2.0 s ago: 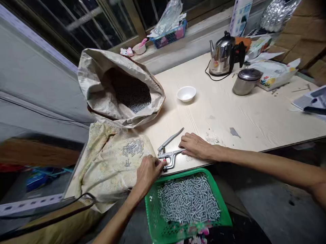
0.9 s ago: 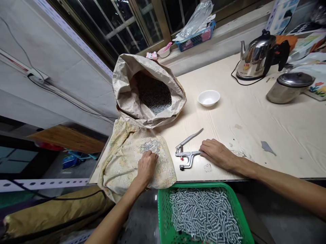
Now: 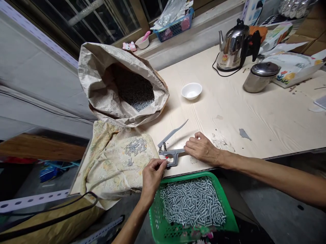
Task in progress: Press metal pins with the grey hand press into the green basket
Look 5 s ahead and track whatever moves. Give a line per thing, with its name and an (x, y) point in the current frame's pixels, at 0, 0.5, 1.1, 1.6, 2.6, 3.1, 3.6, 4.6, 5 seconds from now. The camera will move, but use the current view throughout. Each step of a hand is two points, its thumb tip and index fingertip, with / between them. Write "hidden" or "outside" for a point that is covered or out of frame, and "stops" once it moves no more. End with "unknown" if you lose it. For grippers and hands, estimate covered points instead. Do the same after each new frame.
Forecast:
grey hand press: (172, 151) (174, 155) (175, 155) (174, 155) (177, 153) (183, 150) (174, 153) (175, 149) (175, 149)
small metal pin: (167, 161) (169, 167) (171, 167) (172, 167) hidden hidden hidden hidden hidden
left hand: (167, 160)/(167, 164) (174, 166)/(165, 174) (177, 165)/(167, 173) (177, 165)/(167, 173) (177, 159)/(172, 150) (186, 152)/(185, 147) (165, 150)/(163, 155) (141, 154)/(144, 156) (143, 153)/(144, 158)
right hand: (187, 145)/(189, 152) (187, 147)/(190, 151) (182, 133)/(184, 136) (176, 130)/(179, 134) (188, 156)/(186, 145) (188, 148)/(190, 148) (191, 152)/(188, 146) (187, 145)/(187, 147) (187, 145)/(188, 146)

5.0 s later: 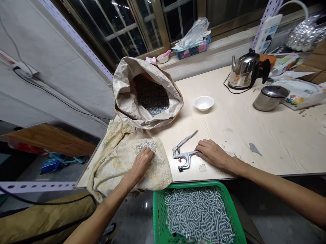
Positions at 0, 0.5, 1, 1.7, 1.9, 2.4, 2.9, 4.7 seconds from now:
grey hand press: (184, 154) (184, 153) (186, 155) (187, 160) (187, 160) (187, 159) (189, 159) (197, 152)
small metal pin: hidden (166, 156) (180, 164) (184, 171) (184, 171) (186, 171) (188, 170) hidden
left hand: (153, 154)/(153, 160) (164, 157)/(165, 157) (181, 163)/(179, 166) (188, 170)/(181, 177) (188, 169)/(180, 177) (191, 170)/(181, 175) (194, 168)/(186, 174) unknown
right hand: (197, 152)/(198, 154) (197, 149)/(198, 154) (200, 153)/(201, 157) (196, 155)/(199, 155) (195, 141)/(193, 142) (190, 136)/(192, 140) (194, 138)/(195, 140) (202, 167)/(204, 150)

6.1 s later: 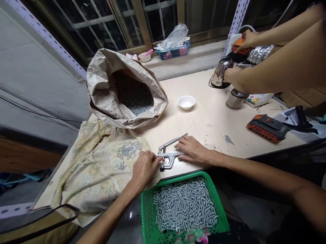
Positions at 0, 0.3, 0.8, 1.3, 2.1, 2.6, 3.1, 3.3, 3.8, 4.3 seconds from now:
grey hand press: (169, 154) (169, 152) (172, 147) (172, 147) (171, 148) (173, 153) (174, 156) (174, 157) (176, 157) (178, 157)
small metal pin: hidden hidden hidden hidden (167, 157) (170, 163) (172, 168) stops
left hand: (160, 155)/(157, 162) (161, 160)/(159, 167) (136, 163)/(138, 165) (132, 159)/(134, 162) (169, 156)/(168, 158) (174, 162)/(163, 169) (176, 166)/(171, 172) stops
right hand: (178, 158)/(176, 150) (177, 150)/(178, 152) (179, 147)/(180, 148) (179, 147)/(180, 148) (182, 145)/(181, 150) (181, 150)/(184, 152) (180, 141)/(177, 138) (179, 149)/(177, 139) (182, 140)/(182, 140) (189, 160)/(184, 142)

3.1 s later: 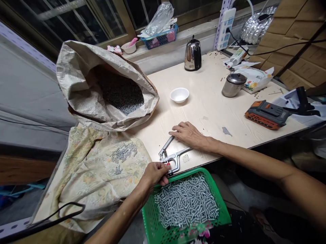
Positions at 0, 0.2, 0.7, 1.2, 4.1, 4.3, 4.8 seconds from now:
grey hand press: (171, 155) (171, 156) (173, 155) (174, 155) (169, 156) (171, 154) (170, 146)
left hand: (174, 165)/(169, 172) (174, 165)/(169, 171) (173, 166)/(170, 170) (174, 165)/(170, 170) (156, 147)/(157, 144) (151, 152)/(154, 153) (164, 162)/(166, 163)
right hand: (176, 139)/(172, 136) (176, 147)/(173, 137) (178, 137)/(178, 137) (186, 157)/(180, 139) (181, 156)/(181, 148) (177, 158)/(177, 152) (180, 145)/(180, 146)

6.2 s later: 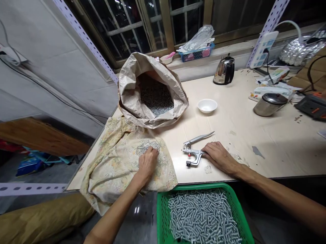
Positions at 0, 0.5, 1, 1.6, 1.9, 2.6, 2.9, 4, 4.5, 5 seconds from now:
grey hand press: (194, 151) (191, 154) (191, 153) (191, 158) (191, 160) (191, 161) (191, 161) (196, 163) stops
small metal pin: hidden (186, 161) (187, 162) (188, 168) (188, 172) (189, 172) (188, 172) (191, 171) stops
left hand: (156, 152)/(158, 155) (186, 161)/(185, 163) (188, 161)/(187, 165) (193, 166)/(185, 174) (195, 171)/(185, 178) (195, 172)/(187, 178) (195, 172)/(188, 176) (199, 171)/(189, 174) (199, 172)/(190, 174) (196, 171)/(189, 174)
right hand: (203, 154)/(203, 154) (201, 155)/(201, 156) (204, 152)/(201, 157) (200, 156)/(202, 159) (199, 161)/(201, 162) (199, 162)/(201, 163) (198, 158)/(195, 155) (200, 152)/(199, 147) (209, 173)/(205, 145) (209, 170)/(204, 146)

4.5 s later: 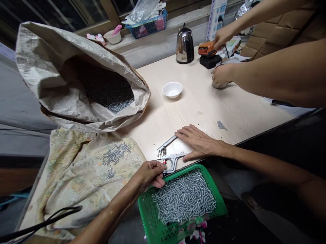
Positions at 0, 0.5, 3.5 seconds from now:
grey hand press: (170, 155) (170, 155) (163, 145)
right hand: (183, 162)/(175, 135) (182, 159)/(174, 136) (170, 153)/(167, 138)

